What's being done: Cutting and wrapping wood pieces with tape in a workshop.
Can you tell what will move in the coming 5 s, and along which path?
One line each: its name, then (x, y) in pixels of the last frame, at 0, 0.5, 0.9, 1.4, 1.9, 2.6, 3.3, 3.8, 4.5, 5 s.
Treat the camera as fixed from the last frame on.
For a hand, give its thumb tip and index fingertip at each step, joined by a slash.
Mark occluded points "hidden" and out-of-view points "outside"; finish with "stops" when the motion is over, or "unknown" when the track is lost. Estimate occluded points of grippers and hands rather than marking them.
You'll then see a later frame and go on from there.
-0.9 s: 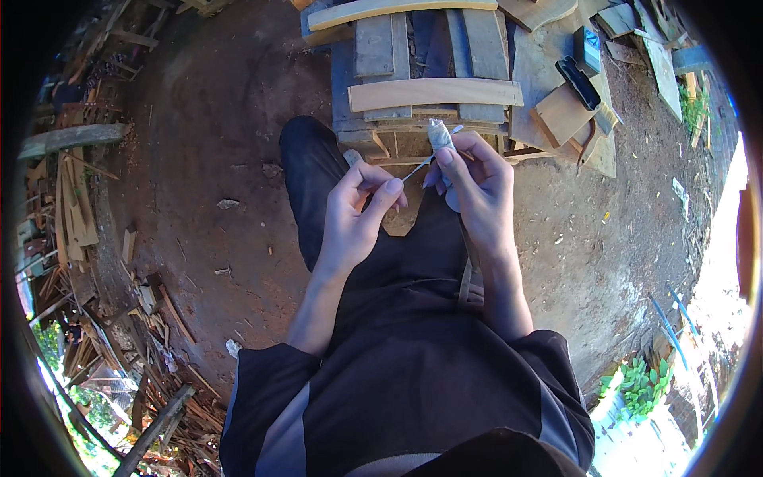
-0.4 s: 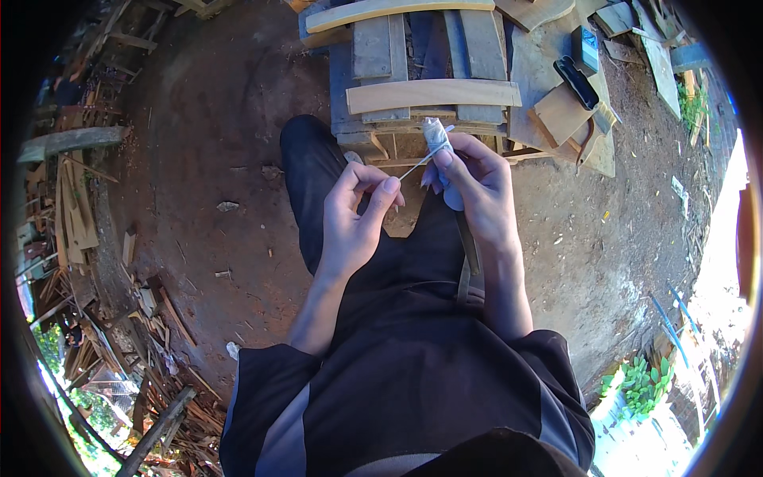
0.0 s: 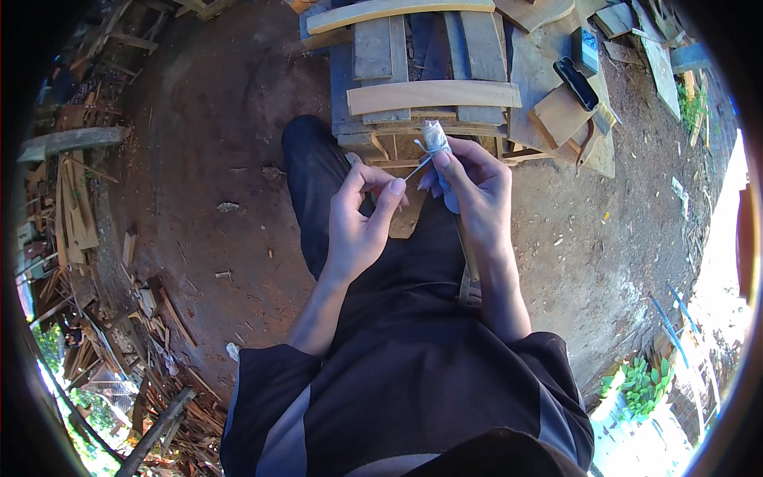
blade tool with blue-white wrapped handle: (442, 166) (434, 173) (436, 170) (428, 167) (427, 191) (424, 192) (424, 182) (404, 182) (400, 196) (398, 206)
thin white wrapping strip: (416, 171) (414, 168) (410, 163) (397, 154) (390, 150) (375, 145) (391, 178) (404, 161) hidden hidden
left hand: (400, 184)/(394, 191) (406, 174)/(403, 177) (410, 172)/(409, 146) (380, 157)/(367, 130) (422, 146)/(421, 133) (402, 147)/(391, 131) (380, 182)/(377, 184) (373, 170)/(377, 168) (390, 187)/(387, 181) (392, 188)/(396, 183)
right hand: (439, 154)/(428, 143) (432, 160)/(418, 153) (433, 157)/(420, 154) (422, 166)/(416, 162) (405, 186)/(405, 165) (399, 181)/(406, 162) (410, 181)/(412, 157) (400, 197)/(406, 181) (402, 206)/(402, 194) (401, 216)/(403, 202)

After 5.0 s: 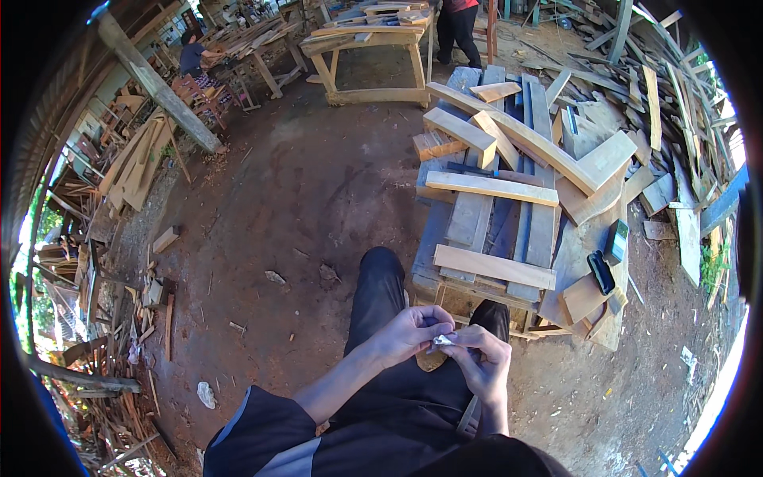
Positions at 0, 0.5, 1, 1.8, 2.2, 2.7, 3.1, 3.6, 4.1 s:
blade tool with blue-white wrapped handle: (446, 341) (444, 345) (440, 347) (447, 355) (445, 343) (459, 337) (471, 343) (473, 339) (472, 336)
left hand: (446, 327)/(449, 325) (442, 337)/(448, 339) (434, 345)/(437, 340) (440, 343)/(446, 350) (445, 337)/(447, 341) (455, 328)/(458, 328) (459, 341)/(466, 331) (464, 359)/(467, 351) (452, 349)/(452, 346)
right hand: (446, 349)/(452, 339) (442, 355)/(451, 344) (441, 357)/(445, 346) (448, 356)/(454, 353) (451, 342)/(459, 336) (459, 334)/(468, 327) (478, 331)/(483, 333) (486, 323)/(490, 325) (485, 317)/(485, 322)

